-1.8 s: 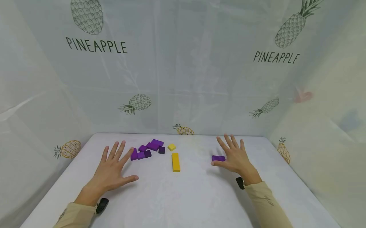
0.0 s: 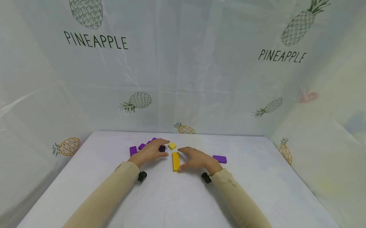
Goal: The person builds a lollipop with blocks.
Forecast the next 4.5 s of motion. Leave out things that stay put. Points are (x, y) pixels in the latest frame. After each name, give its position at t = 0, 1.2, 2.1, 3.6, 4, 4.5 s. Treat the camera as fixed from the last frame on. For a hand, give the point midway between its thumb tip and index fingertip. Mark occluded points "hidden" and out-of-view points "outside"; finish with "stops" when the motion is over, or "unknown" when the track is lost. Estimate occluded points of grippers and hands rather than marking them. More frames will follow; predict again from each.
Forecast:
long yellow block: (176, 161) (178, 163) (182, 181) (178, 184) stops
small yellow square block: (172, 146) (173, 148) (178, 162) (178, 169) stops
left hand: (169, 150) (174, 149) (178, 165) (178, 171) stops
right hand: (178, 161) (178, 166) (182, 185) (178, 189) stops

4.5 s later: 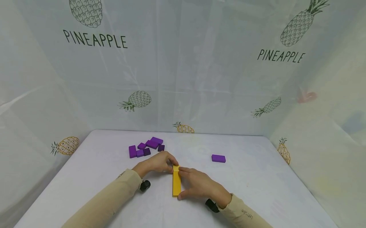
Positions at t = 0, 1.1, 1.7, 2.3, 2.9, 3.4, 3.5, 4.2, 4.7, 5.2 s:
purple rectangular block: (133, 151) (133, 151) (133, 151) (131, 153) (131, 160) (135, 163) (136, 164) (154, 164) (167, 161) (175, 162)
left hand: (176, 172) (159, 155) (135, 151) (130, 156) (129, 162) (131, 165) (133, 165) (152, 167) (167, 163) (174, 165)

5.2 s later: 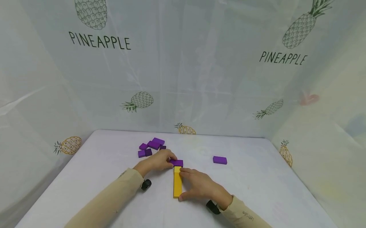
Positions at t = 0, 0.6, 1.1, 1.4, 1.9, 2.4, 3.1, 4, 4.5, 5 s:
left hand: (176, 166) (176, 166) (176, 167) (176, 167) (176, 167) (176, 167) (176, 168) (154, 154) (149, 154) (152, 154)

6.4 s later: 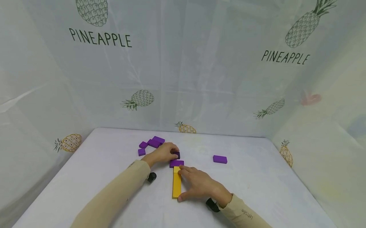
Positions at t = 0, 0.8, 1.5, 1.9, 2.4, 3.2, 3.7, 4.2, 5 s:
dark purple square block: (163, 147) (163, 147) (163, 147) (163, 147) (163, 148) (166, 150) (169, 154) (172, 156) (174, 157)
left hand: (179, 156) (183, 158) (181, 156) (169, 148) (164, 148) (167, 150) (171, 154) (174, 157) (175, 159)

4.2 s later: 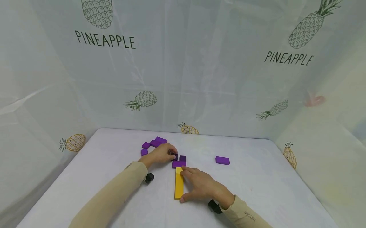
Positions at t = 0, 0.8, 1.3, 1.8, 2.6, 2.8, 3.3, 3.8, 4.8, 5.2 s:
purple rectangular block: (156, 144) (156, 144) (156, 144) (156, 144) (156, 144) (156, 144) (157, 143) (157, 144) (161, 150) (163, 153)
left hand: (176, 157) (178, 159) (178, 159) (178, 159) (157, 145) (157, 144) (157, 145) (157, 145) (161, 152) (164, 156)

